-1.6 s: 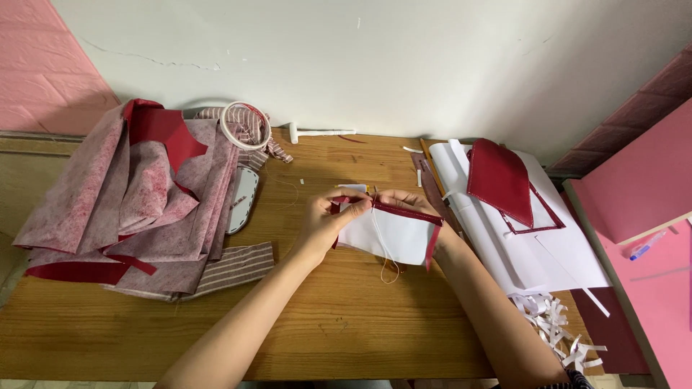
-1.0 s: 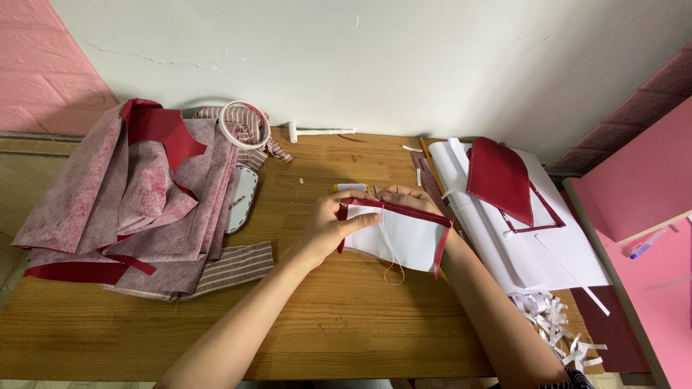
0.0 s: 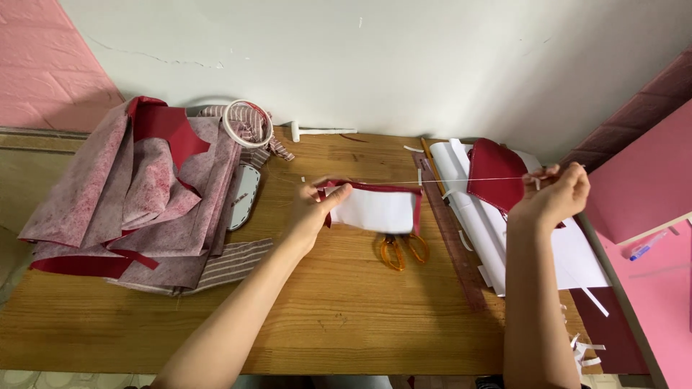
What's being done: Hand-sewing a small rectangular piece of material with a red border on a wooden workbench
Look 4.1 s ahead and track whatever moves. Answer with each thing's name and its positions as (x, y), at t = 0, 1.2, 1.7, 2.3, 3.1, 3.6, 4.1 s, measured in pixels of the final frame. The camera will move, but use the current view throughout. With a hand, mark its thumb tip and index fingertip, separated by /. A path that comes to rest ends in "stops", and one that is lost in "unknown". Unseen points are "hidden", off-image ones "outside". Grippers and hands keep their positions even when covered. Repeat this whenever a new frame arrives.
white rectangular piece with red border: (373, 209) (389, 234) (383, 243) (387, 237) (369, 209) (360, 227) (316, 174)
sewing needle with white thread: (580, 168) (378, 198) (376, 205) (372, 199) (368, 198) (365, 198) (495, 160)
left hand: (349, 189)/(347, 187) (371, 205)/(373, 197) (371, 210)/(371, 206) (374, 206)/(371, 200) (361, 193)/(356, 189) (372, 200)/(366, 197) (296, 166)/(295, 166)
right hand: (574, 167)/(566, 171) (385, 195)/(383, 198) (381, 202)/(381, 205) (378, 204)/(376, 199) (463, 152)/(454, 137) (368, 206)/(365, 207) (523, 159)/(512, 158)

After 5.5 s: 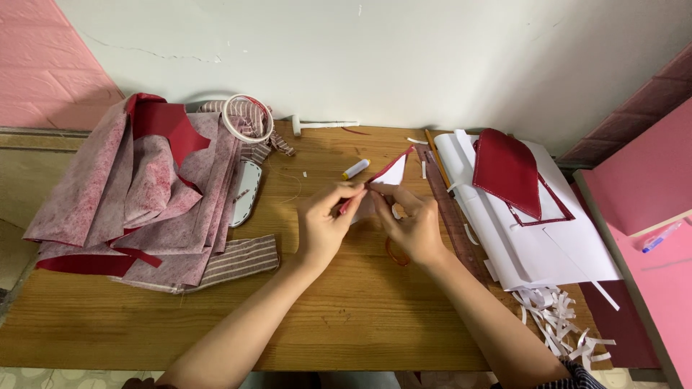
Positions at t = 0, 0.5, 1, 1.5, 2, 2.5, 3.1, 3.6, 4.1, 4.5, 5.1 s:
white rectangular piece with red border: (381, 184) (372, 193) (372, 206) (382, 196) (396, 232) (384, 207) (369, 198) (377, 212) (372, 236) (375, 237) (379, 234)
sewing needle with white thread: (368, 187) (365, 183) (370, 188) (376, 193) (380, 198) (475, 151) (523, 144) (430, 156) (400, 182) (440, 152) (604, 140)
left hand: (364, 193)/(366, 192) (358, 188)/(360, 184) (366, 197)/(368, 192) (346, 178)/(349, 174) (379, 199)/(377, 196) (360, 189)/(357, 182) (350, 174)/(344, 170) (359, 187)/(360, 186) (301, 155)/(307, 151) (361, 223)/(352, 212) (365, 205)/(365, 206)
right hand: (371, 194)/(369, 190) (374, 192)/(375, 200) (373, 189)/(373, 198) (430, 163)/(416, 158) (384, 192)/(380, 200) (488, 146)/(484, 147) (541, 143)/(540, 139) (450, 153)/(445, 156) (403, 183)/(398, 184) (445, 153)/(440, 152) (592, 148)/(592, 148)

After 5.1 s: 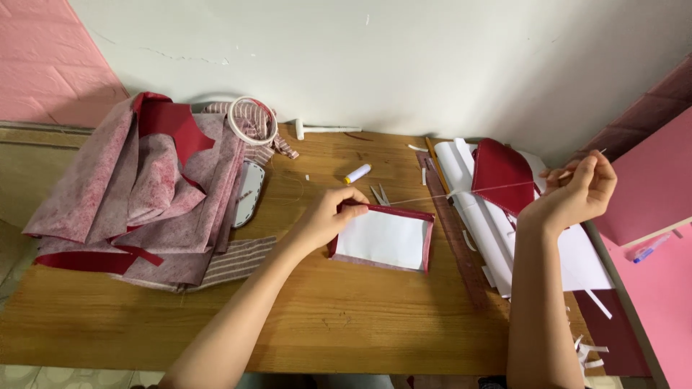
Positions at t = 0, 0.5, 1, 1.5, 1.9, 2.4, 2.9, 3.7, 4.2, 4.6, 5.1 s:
white rectangular piece with red border: (382, 238) (393, 246) (393, 249) (394, 249) (398, 256) (402, 248) (393, 242) (378, 217) (371, 227) (367, 229) (365, 222)
sewing needle with white thread: (600, 152) (412, 186) (385, 205) (384, 206) (386, 216) (381, 210) (380, 205) (374, 199) (371, 196) (370, 200) (374, 205)
left hand: (367, 210)/(367, 210) (371, 204)/(375, 205) (370, 206)/(375, 208) (368, 206)/(376, 209) (378, 220)/(382, 217) (378, 215)/(382, 215) (379, 209)/(377, 208) (368, 194)/(364, 192) (378, 200)/(376, 195) (379, 204)/(377, 196) (362, 194)/(360, 189)
right hand: (588, 159)/(589, 160) (407, 187)/(405, 183) (390, 204)/(387, 206) (390, 204)/(387, 206) (389, 209)/(387, 216) (386, 212)/(384, 214) (385, 208)/(384, 209) (402, 188)/(400, 183) (377, 200)/(375, 199) (376, 204)/(372, 203) (380, 208)/(376, 209)

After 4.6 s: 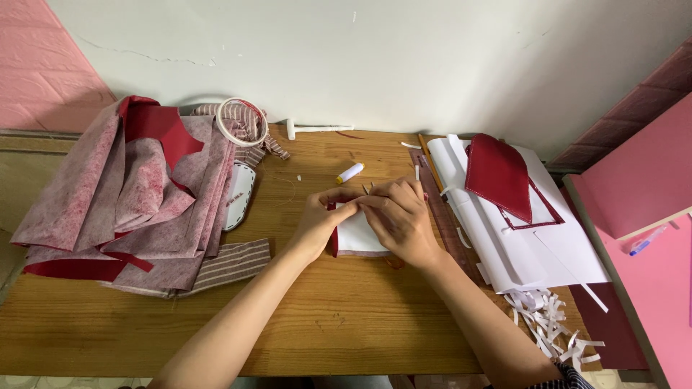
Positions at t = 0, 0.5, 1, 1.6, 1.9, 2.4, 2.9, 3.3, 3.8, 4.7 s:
white rectangular piece with red border: (358, 229) (356, 222) (342, 186) (365, 206) (362, 206) (367, 205) (366, 199) (374, 191) (365, 200) (385, 230)
sewing needle with white thread: (359, 200) (363, 205) (499, 145) (362, 188) (364, 188) (367, 192) stops
left hand: (370, 203)/(368, 195) (354, 194)/(352, 189) (324, 175)/(320, 171) (360, 191)/(356, 182) (359, 191)/(356, 183) (358, 200)/(367, 196) (354, 186)/(348, 185) (366, 203)/(361, 188) (358, 196)/(358, 191) (363, 201)/(361, 193)
right hand: (366, 204)/(361, 202) (370, 208)/(365, 209) (508, 149)/(506, 141) (365, 198)/(364, 191) (368, 199)/(364, 192) (371, 197)/(368, 195) (377, 194)/(374, 206) (374, 195)/(375, 205) (367, 203)/(368, 212) (371, 192)/(367, 201)

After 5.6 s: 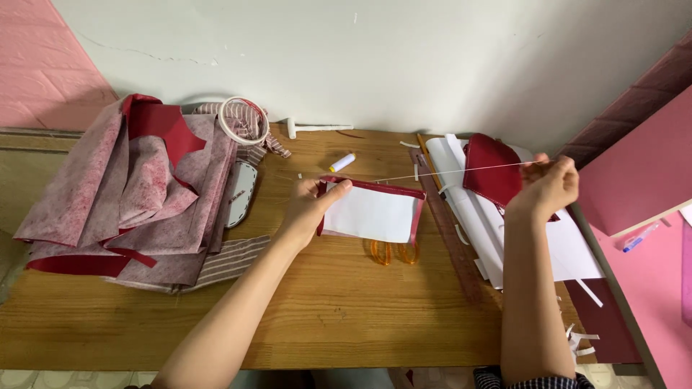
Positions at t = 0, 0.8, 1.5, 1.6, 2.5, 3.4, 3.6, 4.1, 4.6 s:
white rectangular piece with red border: (371, 213) (379, 230) (380, 234) (377, 238) (386, 239) (384, 210) (386, 210) (369, 220) (331, 171)
sewing needle with white thread: (554, 161) (377, 194) (375, 199) (374, 202) (376, 202) hidden hidden (366, 192) (492, 146)
left hand: (348, 183)/(348, 184) (368, 197)/(369, 194) (368, 201)/(370, 200) (370, 203)/(371, 201) (375, 205)/(372, 203) (351, 182)/(354, 188) (356, 184)/(357, 184) (365, 195)/(359, 186) (305, 163)/(301, 164)
right hand: (568, 159)/(554, 163) (379, 196)/(380, 193) (378, 197)/(378, 196) (378, 199)/(377, 199) (376, 199)/(375, 200) (404, 175)/(405, 176) (408, 171)/(407, 173) (370, 193)/(369, 193) (509, 151)/(504, 151)

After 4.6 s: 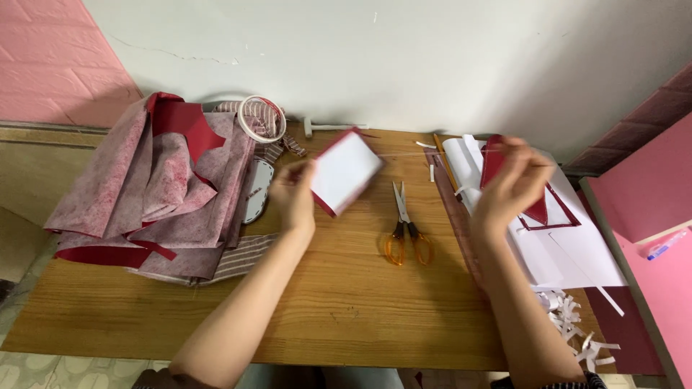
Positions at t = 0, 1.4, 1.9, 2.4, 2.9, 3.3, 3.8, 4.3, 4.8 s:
white rectangular piece with red border: (344, 171) (379, 200) (392, 190) (381, 202) (374, 191) (395, 233) (388, 210) (393, 221) (394, 231)
sewing needle with white thread: (508, 148) (378, 188) (380, 189) (379, 190) (381, 193) (383, 196) (516, 144) (491, 156) (388, 193)
left hand: (318, 162)/(314, 163) (370, 193)/(373, 184) (373, 196)/(378, 188) (374, 192)/(377, 186) (349, 174)/(345, 167) (382, 200)/(379, 191) (368, 188)/(366, 183) (373, 191)/(373, 188) (379, 194)/(380, 192)
right hand: (526, 154)/(520, 153) (383, 199)/(380, 197) (384, 192)/(383, 196) (380, 199)/(385, 206) (475, 155)/(439, 150) (386, 193)/(381, 199) (525, 147)/(521, 151) (500, 145)/(496, 141) (389, 196)/(391, 191)

